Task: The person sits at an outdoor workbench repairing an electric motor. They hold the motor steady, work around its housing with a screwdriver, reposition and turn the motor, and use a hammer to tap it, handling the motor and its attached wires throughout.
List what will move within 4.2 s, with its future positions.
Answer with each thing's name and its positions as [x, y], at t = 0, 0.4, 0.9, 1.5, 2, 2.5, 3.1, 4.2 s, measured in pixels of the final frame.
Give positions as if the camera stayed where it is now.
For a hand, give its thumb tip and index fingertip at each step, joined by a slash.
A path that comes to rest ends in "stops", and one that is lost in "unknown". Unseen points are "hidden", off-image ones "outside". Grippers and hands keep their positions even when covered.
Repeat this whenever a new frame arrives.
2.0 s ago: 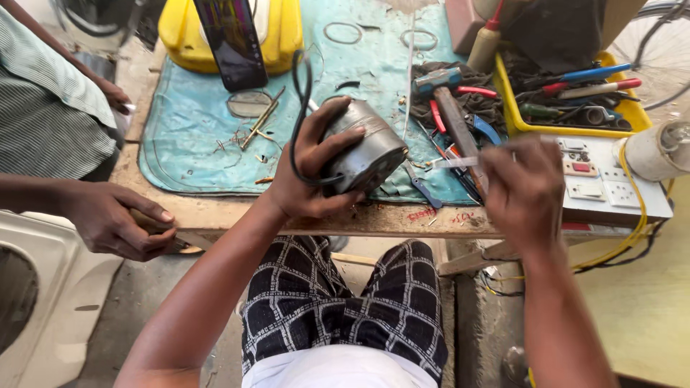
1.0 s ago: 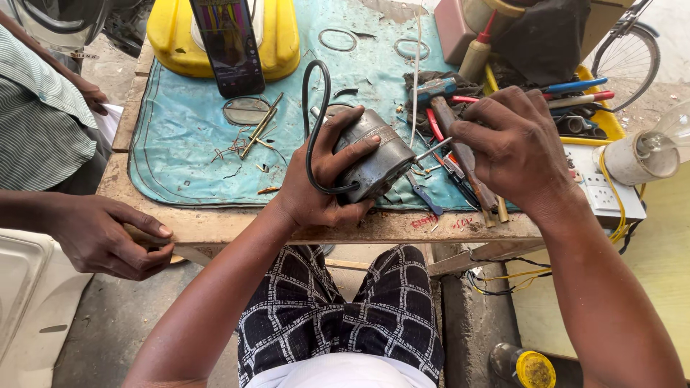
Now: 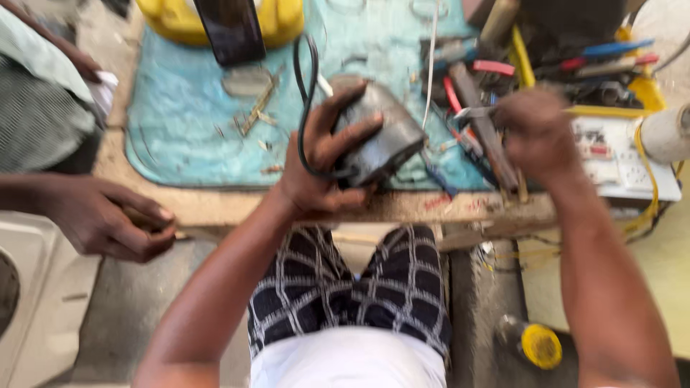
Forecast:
grey electric motor with black cable: [374, 131] [378, 127] [378, 126] [381, 129] [383, 126] [385, 129] [388, 125] [387, 135]
small steel spanner: [477, 112] [450, 125] [457, 124] [463, 123] [449, 123] [449, 127] [475, 113] [450, 130]
left hand: [371, 193]/[378, 119] [377, 183]/[390, 109] [382, 185]/[389, 106] [378, 185]/[383, 113] [383, 179]/[392, 103] [391, 184]/[395, 110] [390, 178]/[396, 105] [389, 188]/[396, 116]
right hand: [509, 113]/[492, 111] [483, 114]/[468, 106] [474, 119]/[463, 104] [478, 130]/[473, 126] [483, 112]/[468, 105] [478, 115]/[471, 113] [497, 119]/[486, 108] [480, 119]/[469, 115]

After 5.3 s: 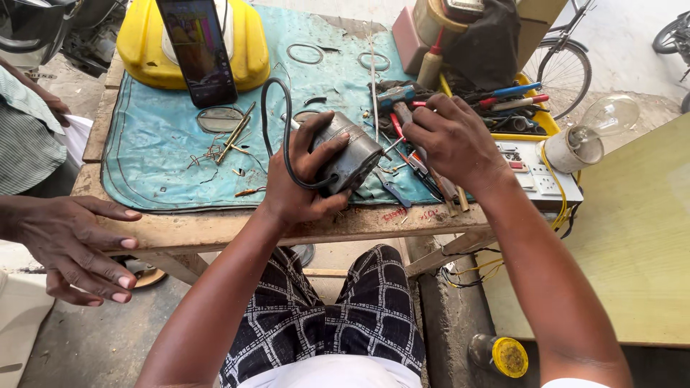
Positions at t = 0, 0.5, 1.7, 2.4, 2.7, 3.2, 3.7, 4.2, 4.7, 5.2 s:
grey electric motor with black cable: [345, 153] [344, 158] [342, 156] [344, 156] [346, 164] [346, 167] [346, 156] [345, 157] [346, 165] [346, 167]
small steel spanner: [395, 144] [390, 152] [411, 145] [402, 145] [407, 157] [403, 172] [405, 147] [400, 149] [401, 161] [397, 178]
left hand: [347, 195]/[346, 135] [349, 200]/[348, 139] [355, 200]/[347, 137] [355, 200]/[350, 139] [354, 209]/[353, 150] [356, 209]/[350, 152] [354, 198]/[350, 140] [356, 200]/[351, 142] [359, 207]/[350, 153] [355, 208]/[347, 156]
right hand: [419, 137]/[410, 132] [408, 137]/[403, 133] [432, 140]/[424, 137] [418, 134]/[410, 129] [420, 151]/[415, 145] [408, 174]/[400, 169] [436, 144]/[416, 137] [418, 138]/[412, 135] [416, 158]/[409, 151] [394, 185]/[392, 182]

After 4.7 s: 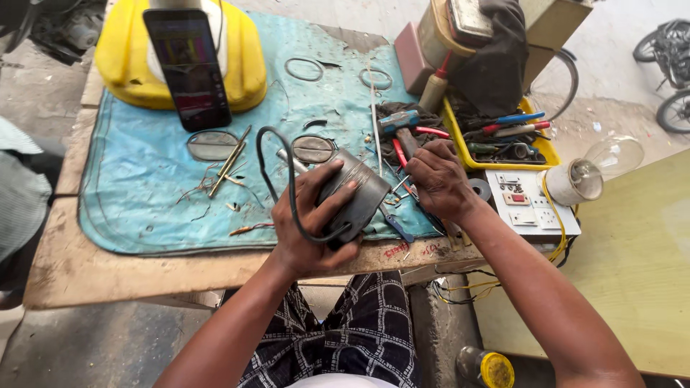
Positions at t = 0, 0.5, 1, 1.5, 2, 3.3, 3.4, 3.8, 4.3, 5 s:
small steel spanner: [402, 182] [396, 197] [401, 177] [397, 180] [395, 191] [393, 175] [395, 172] [389, 176] [394, 186] [404, 189]
left hand: [361, 238]/[354, 183] [358, 239]/[352, 188] [350, 234]/[346, 181] [348, 237]/[347, 182] [348, 242]/[347, 188] [348, 232]/[344, 179] [348, 230]/[344, 177] [352, 232]/[344, 178] [357, 239]/[348, 185] [349, 233]/[341, 181]
right hand: [417, 179]/[411, 173] [392, 203]/[391, 201] [423, 175]/[412, 168] [422, 179]/[411, 169] [406, 188]/[403, 182] [414, 173]/[407, 166] [417, 172]/[408, 163] [415, 175]/[404, 169] [406, 182]/[403, 179] [413, 165]/[403, 151]

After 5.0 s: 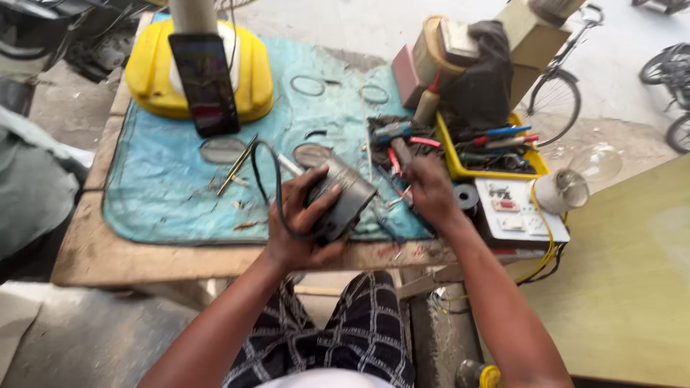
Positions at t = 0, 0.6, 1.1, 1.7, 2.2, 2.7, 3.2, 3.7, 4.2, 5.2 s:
grey electric motor with black cable: [339, 199] [351, 177] [337, 170] stops
left hand: [345, 235]/[337, 185] [378, 210]/[335, 145] [264, 174]/[266, 158] [276, 162]/[268, 180] [283, 162]/[274, 175] [288, 180]/[282, 179] [286, 190]/[279, 185] [288, 182]/[282, 173] [286, 164]/[273, 184] [286, 176]/[278, 184]
right hand: [410, 176]/[400, 163] [363, 180]/[364, 145] [349, 202]/[353, 137] [347, 205]/[350, 140] stops

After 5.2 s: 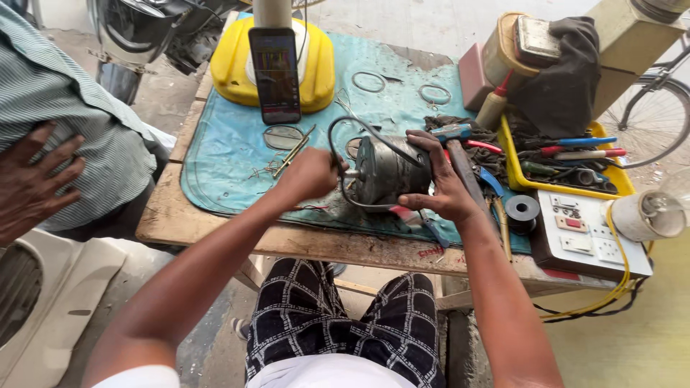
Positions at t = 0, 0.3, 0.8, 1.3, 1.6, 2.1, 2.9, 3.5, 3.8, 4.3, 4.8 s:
left hand: [343, 168]/[335, 176] [346, 156]/[339, 166] [342, 160]/[327, 179] [333, 173]/[330, 174] [335, 162]/[318, 179] [339, 165]/[329, 178] [337, 168]/[324, 180] [326, 150]/[312, 167] [267, 97]/[249, 88] [262, 53]/[266, 74] [260, 64]/[270, 78]

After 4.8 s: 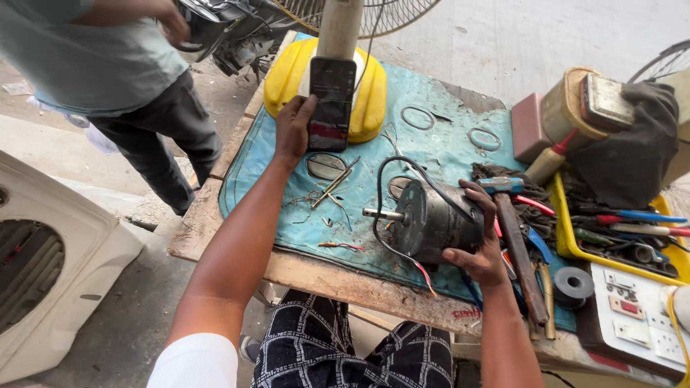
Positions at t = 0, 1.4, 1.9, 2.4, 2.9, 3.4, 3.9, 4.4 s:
long thin metal bolt: [335, 182] [335, 182] [335, 182] [335, 182] [335, 182] [341, 196] [313, 158] [305, 163]
left hand: [316, 86]/[322, 100] [316, 100]/[303, 92] [316, 83]/[300, 74] [327, 190]/[323, 179] [312, 190]/[311, 177] [305, 182]/[314, 173] [306, 147]/[312, 147] [306, 153]/[310, 153]
right hand: [443, 257]/[467, 191] [544, 225]/[539, 193] [543, 266]/[552, 255] [513, 276]/[518, 268] [506, 290]/[511, 283] [501, 288]/[504, 282] [507, 291]/[510, 285] [498, 289]/[501, 282]

